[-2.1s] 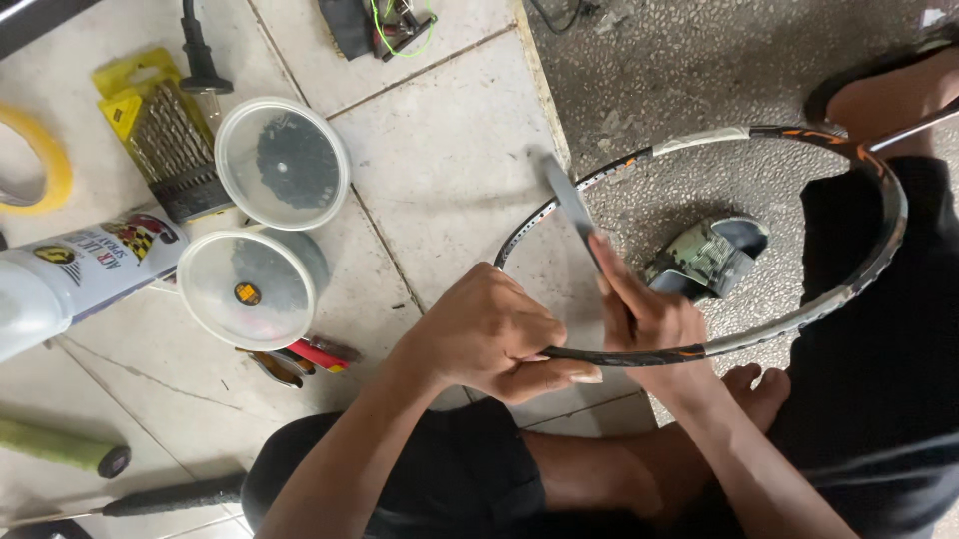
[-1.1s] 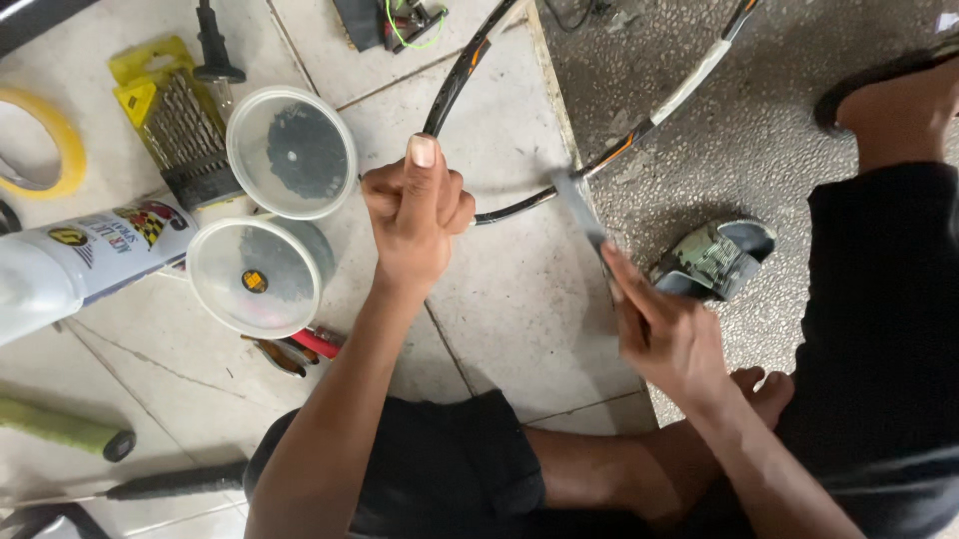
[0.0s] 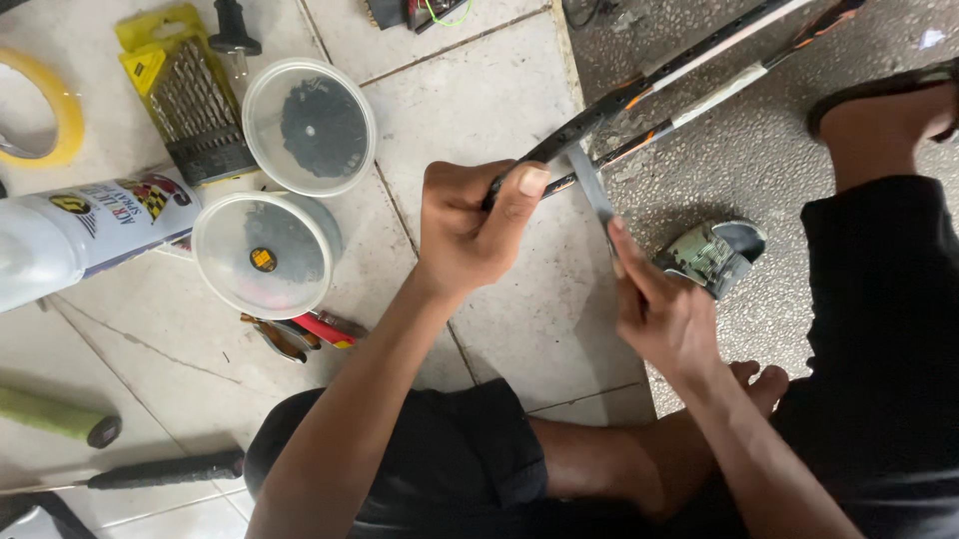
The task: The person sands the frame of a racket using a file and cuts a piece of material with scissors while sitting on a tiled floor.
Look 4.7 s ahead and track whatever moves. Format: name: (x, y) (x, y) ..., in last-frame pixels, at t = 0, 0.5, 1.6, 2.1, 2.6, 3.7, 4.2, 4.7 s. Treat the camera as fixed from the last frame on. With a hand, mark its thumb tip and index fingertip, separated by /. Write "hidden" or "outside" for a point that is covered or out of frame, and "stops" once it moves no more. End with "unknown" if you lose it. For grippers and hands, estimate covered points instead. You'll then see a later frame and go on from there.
unstrung black and orange badminton racket: (674, 105) (687, 107) (768, 188) (617, 228) outside outside outside (904, 182)
flat metal file with blue handle: (602, 207) (601, 198) hidden hidden hidden outside outside outside
left hand: (540, 164)/(496, 239) (536, 185)/(505, 242) (534, 123)/(501, 173) (230, 306)/(281, 230) outside/(799, 503) unknown
right hand: (628, 272)/(605, 224) (622, 261)/(603, 211) outside unknown

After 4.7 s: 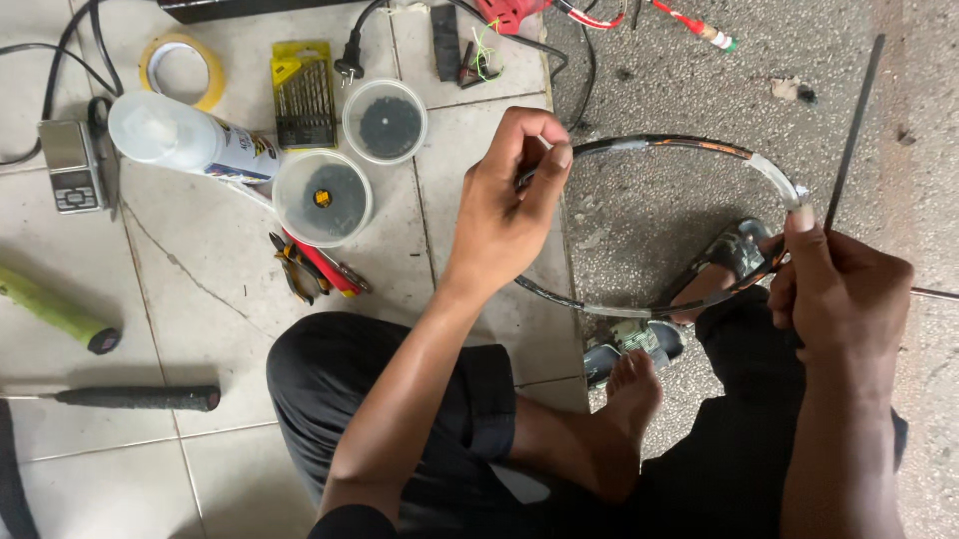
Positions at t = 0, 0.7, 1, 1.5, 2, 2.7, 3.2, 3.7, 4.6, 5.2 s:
unstrung black and orange badminton racket: (682, 142) (692, 145) (684, 145) (652, 167) (650, 170) (657, 166) (637, 253) (620, 247) (579, 311) (586, 310)
flat metal file with blue handle: (839, 180) (835, 177) (834, 176) (796, 190) (798, 190) (805, 192) (695, 293) (658, 233) (609, 237) (610, 238)
left hand: (563, 151)/(559, 151) (570, 168)/(609, 139) (601, 186)/(599, 135) (607, 180)/(545, 164) (565, 166)/(552, 199) (543, 181)/(554, 190) (569, 234)/(574, 236) (576, 237)/(579, 238) (578, 228)/(583, 230) (584, 227)/(586, 229)
right hand: (795, 204)/(765, 259) (794, 205)/(761, 251) (789, 207)/(758, 258) (755, 224)/(734, 270) (761, 233)/(740, 278) (766, 219)/(747, 269) (680, 306)/(683, 370) (670, 273)/(687, 254) (638, 265)/(634, 257) (636, 258)/(629, 261)

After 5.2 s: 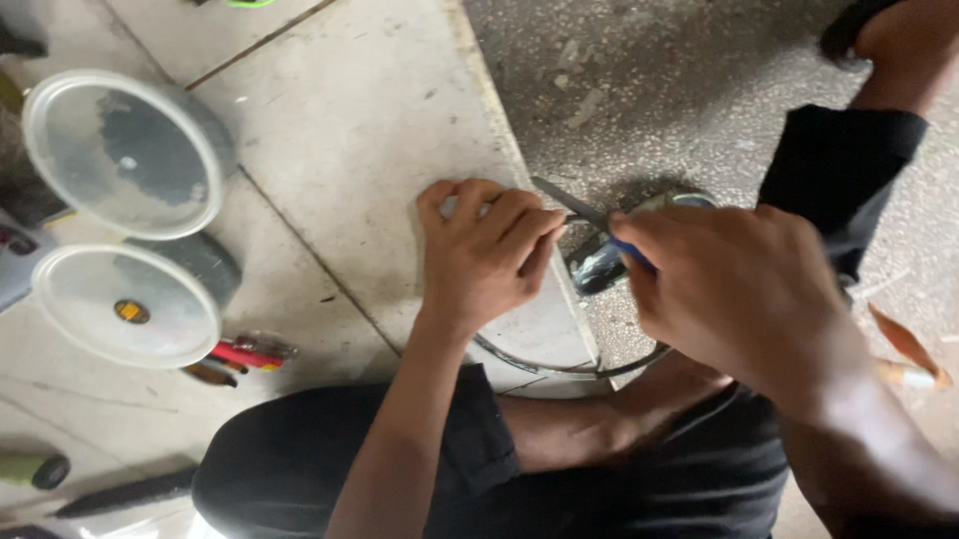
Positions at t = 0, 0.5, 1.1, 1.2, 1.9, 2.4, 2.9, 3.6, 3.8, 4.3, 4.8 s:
flat metal file with blue handle: (596, 220) (579, 203) (602, 225) (586, 216) (608, 226) (609, 227) (602, 224) (589, 220) (611, 236) stops
right hand: (642, 257)/(633, 250) (637, 259)/(629, 266) (643, 264)/(645, 270) (630, 250)/(644, 266) (661, 274)/(647, 245) (661, 276)/(651, 248) (650, 273)/(661, 271) (646, 273)/(660, 273) (658, 285)/(665, 271) (662, 277)/(654, 253) (662, 285)/(649, 255)

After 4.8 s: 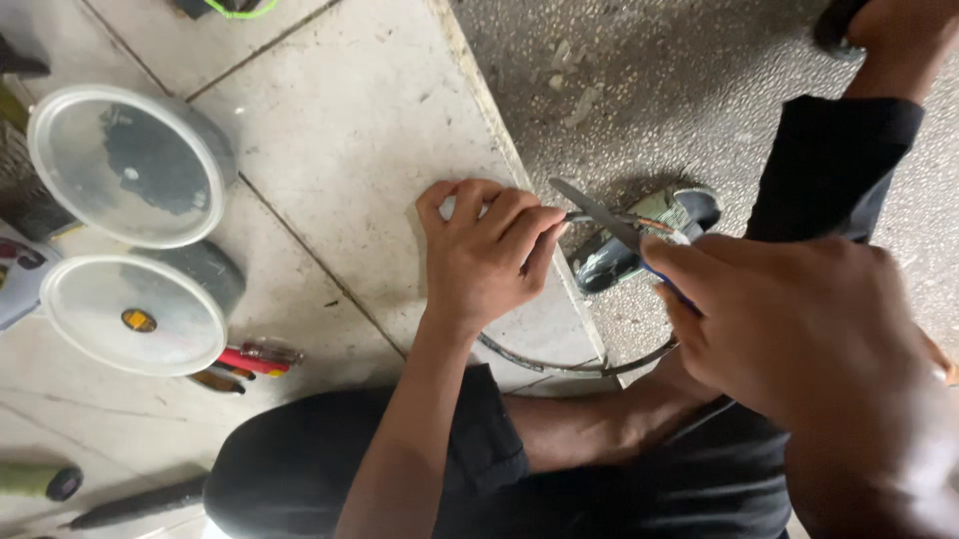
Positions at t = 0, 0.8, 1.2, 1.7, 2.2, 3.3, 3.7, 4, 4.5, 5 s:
flat metal file with blue handle: (622, 231) (588, 211) (603, 221) (600, 219) (608, 221) (622, 229) (590, 209) (600, 217) (623, 223) (634, 234)
right hand: (670, 280)/(656, 250) (653, 266)/(643, 255) (656, 261)/(664, 264) (650, 266)/(665, 265) (666, 271)/(649, 241) (666, 273)/(653, 252) (657, 259)/(674, 271) (654, 253)/(669, 260) (666, 259)/(678, 256) (687, 282)/(659, 240)

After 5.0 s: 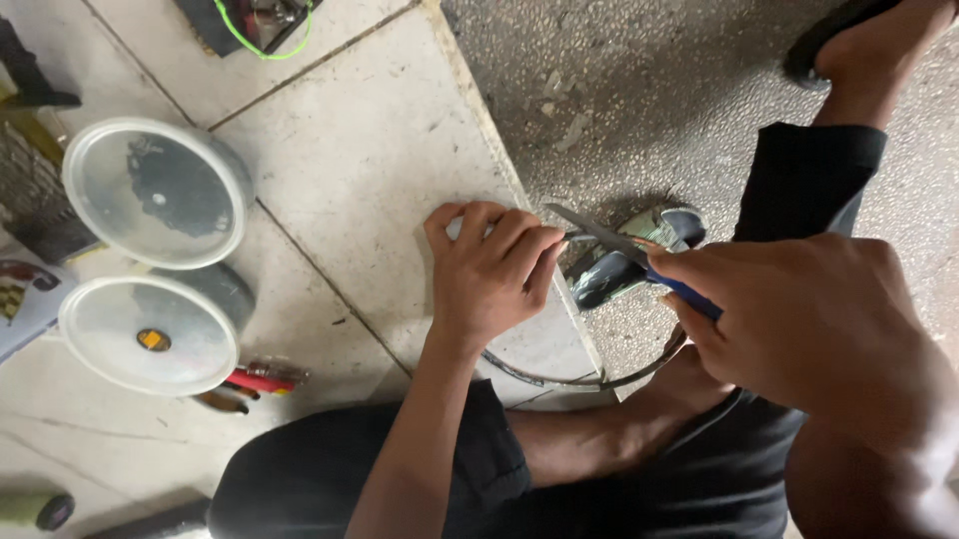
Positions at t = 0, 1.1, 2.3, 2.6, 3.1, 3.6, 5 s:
unstrung black and orange badminton racket: (584, 383) (573, 387) (652, 255) (868, 436) outside outside (553, 226)
flat metal file with blue handle: (629, 250) (590, 232) (734, 194) outside outside outside (653, 379)
left hand: (552, 227)/(555, 242) (550, 225)/(553, 239) (561, 255)/(565, 243) outside/(689, 532) outside outside (523, 417)/(491, 432)
right hand: (680, 295)/(653, 255) (644, 263)/(665, 283) (695, 244)/(691, 285) outside outside outside (665, 455)/(683, 422)

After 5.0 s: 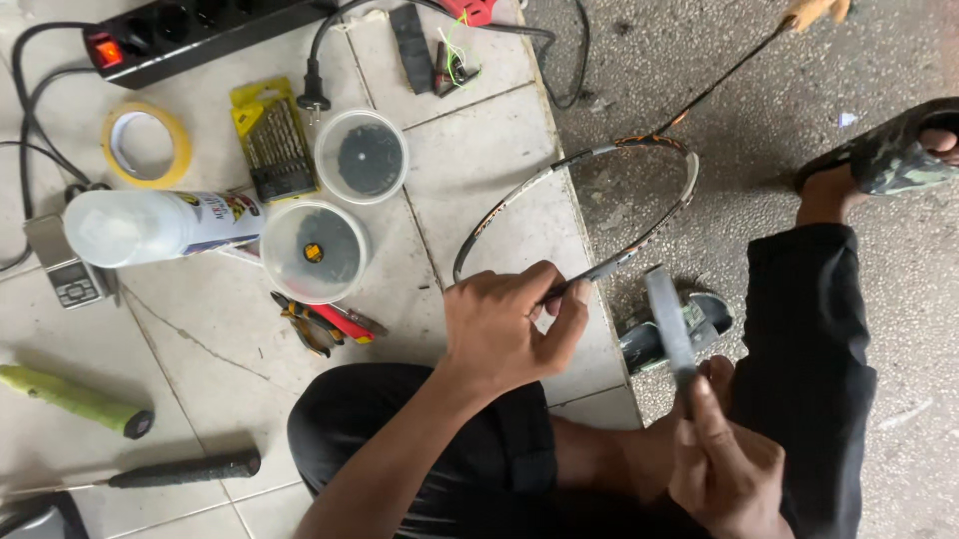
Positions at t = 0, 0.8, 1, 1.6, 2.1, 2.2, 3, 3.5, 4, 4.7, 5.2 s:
flat metal file with blue handle: (677, 347) (699, 334) (666, 368) (706, 352) (593, 279) (590, 272) (609, 275) (633, 345) (687, 379) (635, 303) (630, 339)
left hand: (580, 288)/(553, 311) (591, 305)/(560, 335) (592, 312)/(561, 339) (595, 316)/(565, 338) (608, 327)/(575, 348) (607, 327)/(575, 347) (608, 325)/(572, 346) (605, 324)/(571, 349) (606, 332)/(575, 349) stops
right hand: (688, 421)/(702, 382) (694, 419)/(717, 375) (686, 433)/(687, 401) (719, 431)/(731, 390) (638, 349)/(619, 308) (640, 348)/(624, 308) (648, 351)/(641, 315) (657, 398)/(651, 366) (705, 443)/(703, 409) (656, 370)/(655, 338) (655, 397)/(646, 363)

